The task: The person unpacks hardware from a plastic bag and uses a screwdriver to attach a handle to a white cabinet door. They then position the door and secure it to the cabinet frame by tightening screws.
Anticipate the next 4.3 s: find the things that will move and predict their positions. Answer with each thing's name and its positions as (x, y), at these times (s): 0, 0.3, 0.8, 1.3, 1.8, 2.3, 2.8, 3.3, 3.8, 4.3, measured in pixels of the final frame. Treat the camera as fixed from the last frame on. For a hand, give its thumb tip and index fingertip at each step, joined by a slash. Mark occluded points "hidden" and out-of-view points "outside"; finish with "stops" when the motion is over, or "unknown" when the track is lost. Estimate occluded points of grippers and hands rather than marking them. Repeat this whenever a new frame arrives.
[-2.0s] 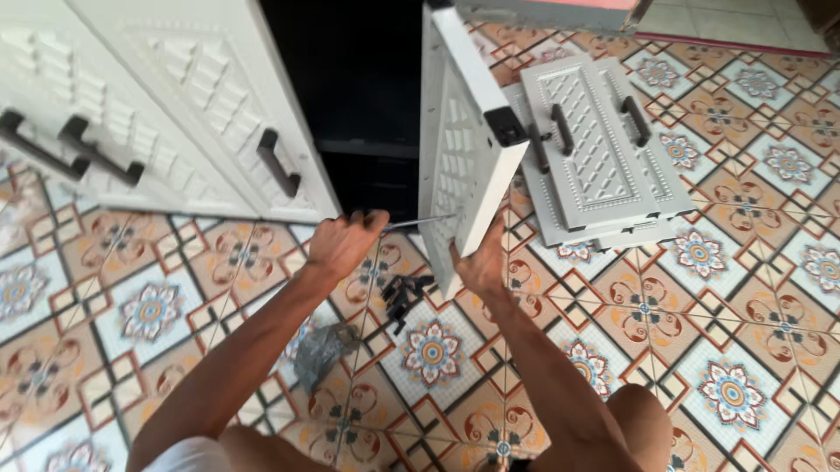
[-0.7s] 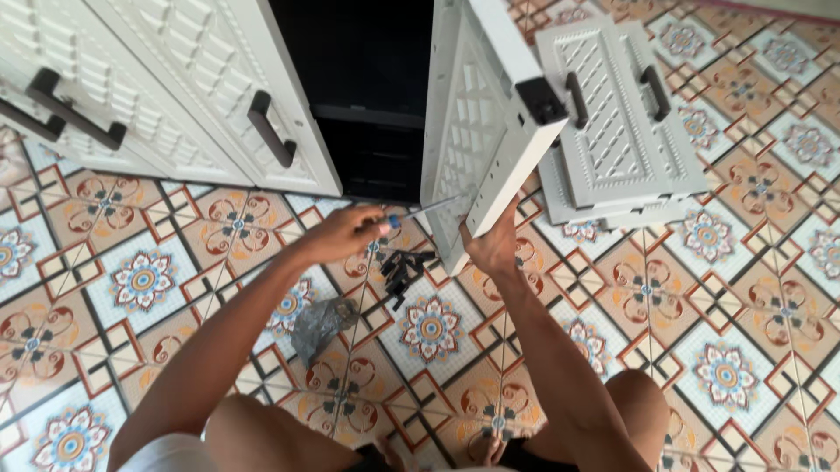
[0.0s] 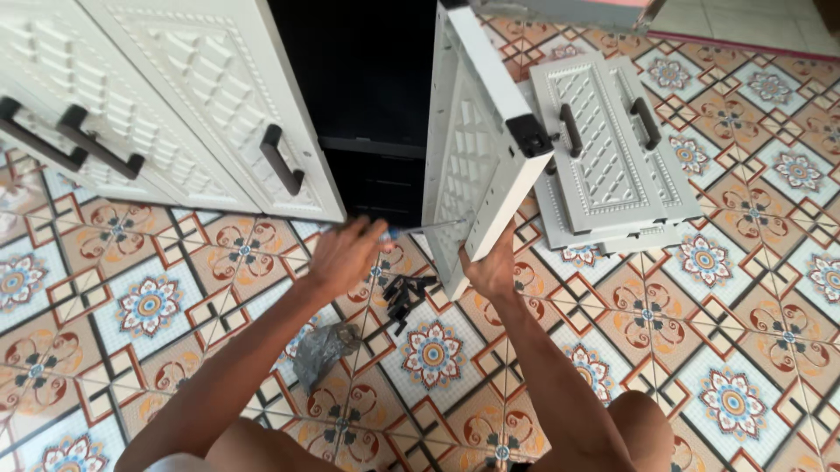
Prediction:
left hand: (377, 239)/(380, 229) (392, 256)/(386, 262) (378, 245)/(380, 230) (392, 245)/(388, 252) (384, 250)/(374, 240) (396, 256)/(402, 252) (391, 247)/(383, 243) (396, 250)/(385, 257) (394, 244)/(390, 253) (386, 246)/(376, 236)

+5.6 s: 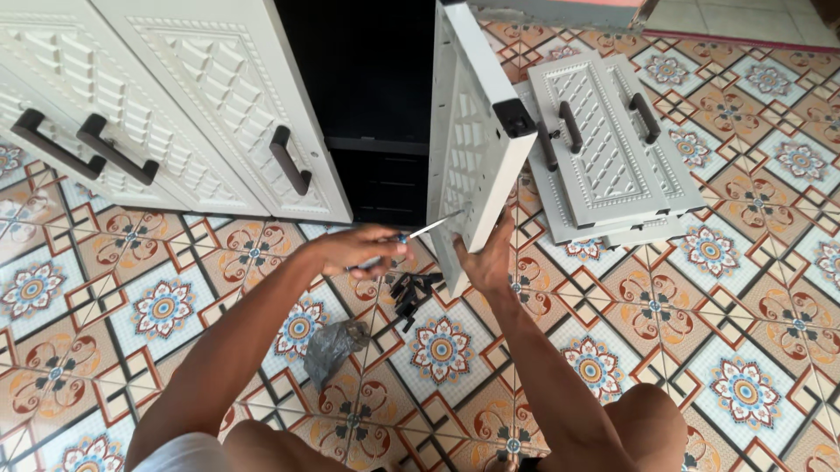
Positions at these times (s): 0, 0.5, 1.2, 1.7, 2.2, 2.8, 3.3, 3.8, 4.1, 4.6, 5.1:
left hand: (405, 250)/(407, 257) (403, 243)/(390, 247) (393, 233)/(384, 231) (399, 245)/(396, 247) (404, 244)/(394, 247) (401, 244)/(397, 238) (397, 245)/(392, 239) (408, 248)/(404, 240) (415, 246)/(409, 244) (424, 245)/(417, 245) (421, 242)/(418, 244)
right hand: (458, 239)/(504, 203) (464, 239)/(503, 199) (465, 239)/(507, 202) (466, 239)/(505, 203) (466, 242)/(508, 205) (466, 246)/(510, 201) (455, 247)/(514, 192) (482, 218)/(515, 183) stops

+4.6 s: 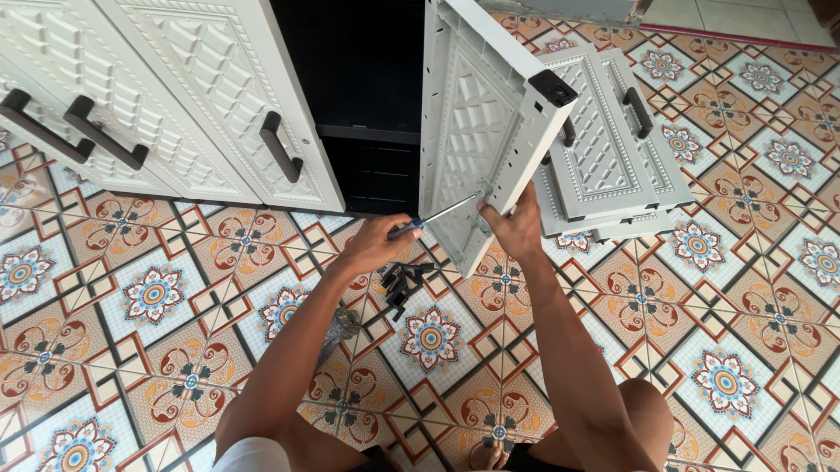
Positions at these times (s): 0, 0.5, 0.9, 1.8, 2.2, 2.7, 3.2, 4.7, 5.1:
left hand: (421, 233)/(413, 234) (418, 230)/(415, 233) (413, 222)/(419, 236) (411, 220)/(417, 233) (415, 224)/(422, 252) (417, 225)/(406, 238) (418, 239)/(408, 228) (417, 242)/(426, 247) (410, 248)/(406, 231)

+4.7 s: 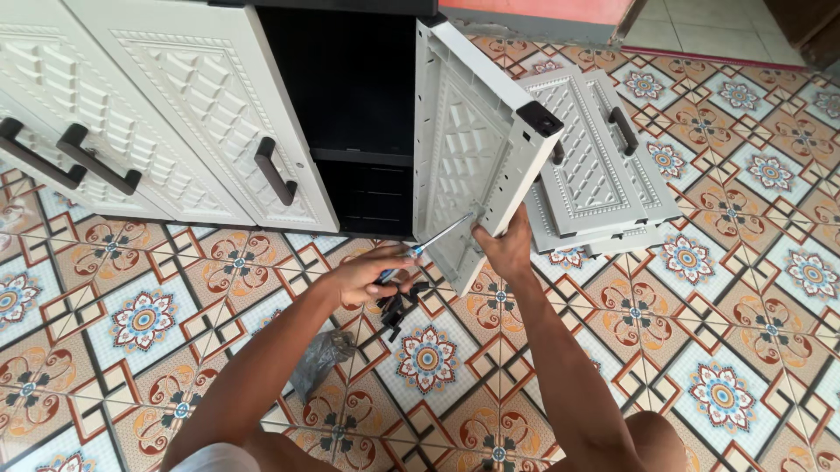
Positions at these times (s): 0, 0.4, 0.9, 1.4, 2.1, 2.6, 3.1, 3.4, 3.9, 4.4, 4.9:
left hand: (409, 258)/(418, 263) (401, 264)/(397, 247) (400, 250)/(409, 265) (409, 257)/(405, 252) (408, 251)/(401, 243) (410, 258)/(417, 251) (407, 250)/(416, 266) (408, 252)/(403, 247) (403, 255)/(413, 245) (409, 249)/(406, 258) (401, 253)/(402, 249)

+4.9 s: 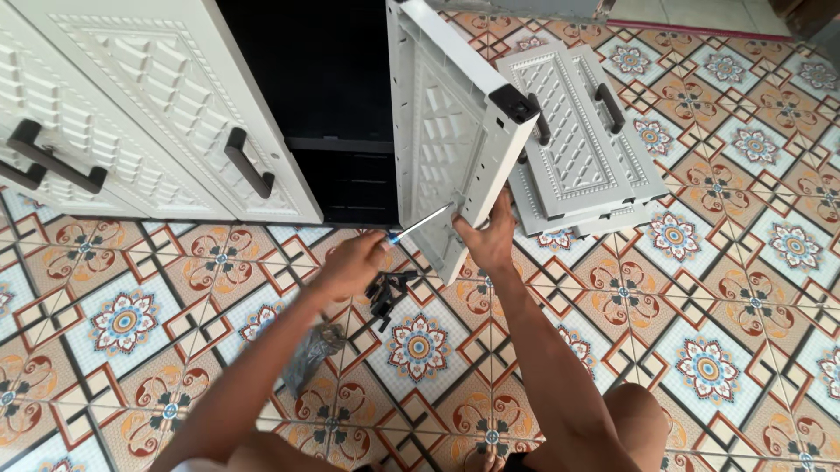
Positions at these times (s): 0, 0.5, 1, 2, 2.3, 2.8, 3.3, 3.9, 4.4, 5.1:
left hand: (387, 247)/(388, 243) (392, 254)/(390, 251) (389, 254)/(388, 251) (380, 247)/(387, 249) (389, 253)/(393, 262) (380, 238)/(379, 232) (377, 249)/(377, 260) (382, 250)/(381, 259) (387, 242)/(384, 252) (386, 242)/(383, 252)

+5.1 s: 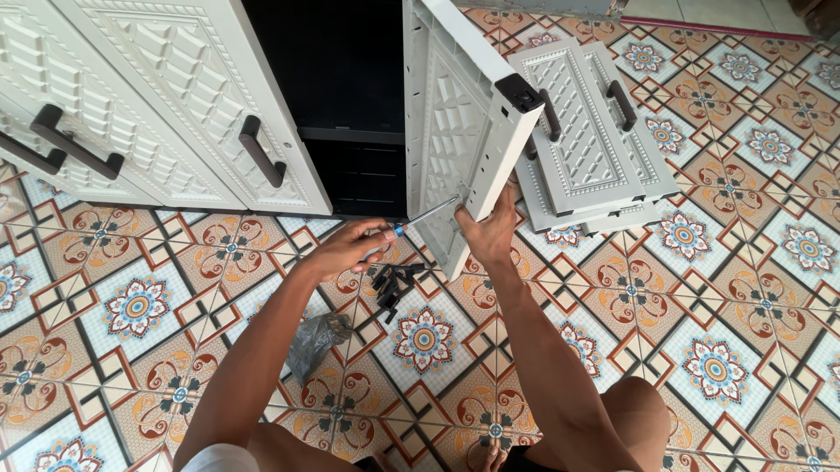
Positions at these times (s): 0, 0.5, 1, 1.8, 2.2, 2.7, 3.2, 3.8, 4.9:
left hand: (395, 235)/(392, 245) (393, 233)/(392, 245) (394, 234)/(393, 245) (395, 234)/(394, 245) (397, 235)/(395, 246) (391, 226)/(392, 247) (402, 244)/(391, 237) (386, 238)/(381, 230) (390, 233)/(385, 226)

